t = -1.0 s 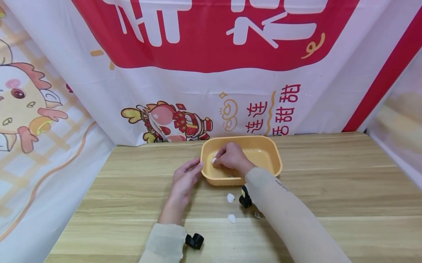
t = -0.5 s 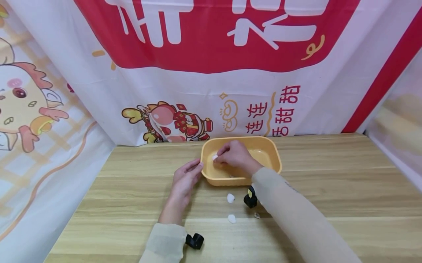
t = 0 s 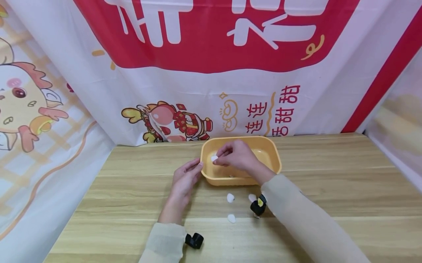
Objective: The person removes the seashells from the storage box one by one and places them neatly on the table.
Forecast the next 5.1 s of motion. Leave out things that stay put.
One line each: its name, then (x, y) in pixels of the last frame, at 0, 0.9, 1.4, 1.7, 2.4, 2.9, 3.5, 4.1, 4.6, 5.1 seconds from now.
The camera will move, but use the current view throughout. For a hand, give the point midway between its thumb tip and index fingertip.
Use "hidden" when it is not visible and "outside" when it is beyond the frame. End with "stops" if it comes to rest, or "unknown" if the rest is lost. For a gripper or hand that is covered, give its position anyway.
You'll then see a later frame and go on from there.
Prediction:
white seashell: (214, 159) (226, 176) (232, 205) (233, 223) (234, 238) stops
right hand: (213, 160) (225, 178) (230, 206) (231, 223) (232, 240) (231, 239) (231, 236) (237, 203) (224, 170) (215, 156)

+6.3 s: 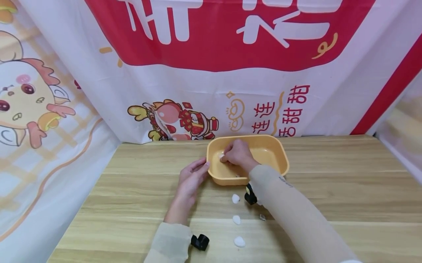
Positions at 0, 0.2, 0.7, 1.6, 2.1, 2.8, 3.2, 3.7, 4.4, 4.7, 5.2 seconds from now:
white seashell: (222, 155) (222, 155) (223, 156) (230, 154) (238, 156) (250, 175) (254, 192) (259, 214) (269, 235) stops
right hand: (219, 158) (219, 158) (219, 161) (227, 155) (237, 157) (248, 176) (252, 193) (256, 215) (266, 237) stops

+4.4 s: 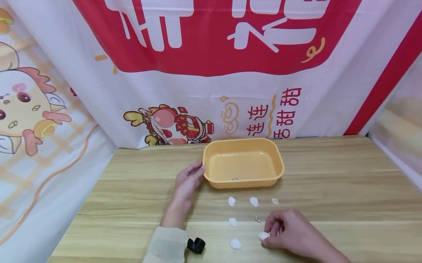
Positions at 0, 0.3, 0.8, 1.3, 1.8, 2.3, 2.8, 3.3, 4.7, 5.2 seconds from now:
right hand: (261, 238) (261, 240) (260, 240) (262, 240) (262, 240) (253, 224) (243, 182) (233, 174) (229, 179) (227, 179)

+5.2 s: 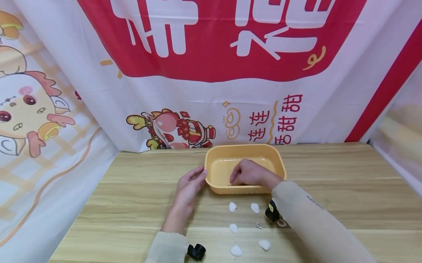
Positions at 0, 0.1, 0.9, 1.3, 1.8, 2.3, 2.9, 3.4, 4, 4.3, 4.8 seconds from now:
small brownish seashell: (230, 184) (230, 184) (226, 175) (226, 175) hidden hidden (225, 172) (231, 169) (248, 178) (254, 189) (265, 211)
right hand: (228, 183) (228, 183) (226, 176) (223, 174) (222, 177) (222, 176) (222, 170) (229, 169) (245, 176) (252, 188) (262, 210)

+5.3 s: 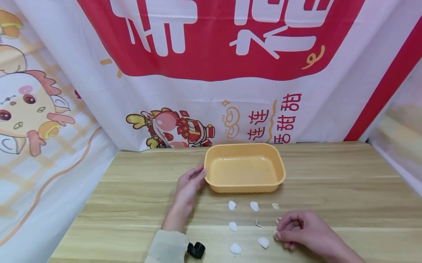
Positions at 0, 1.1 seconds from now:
small brownish seashell: (276, 236) (287, 243)
right hand: (273, 232) (284, 241)

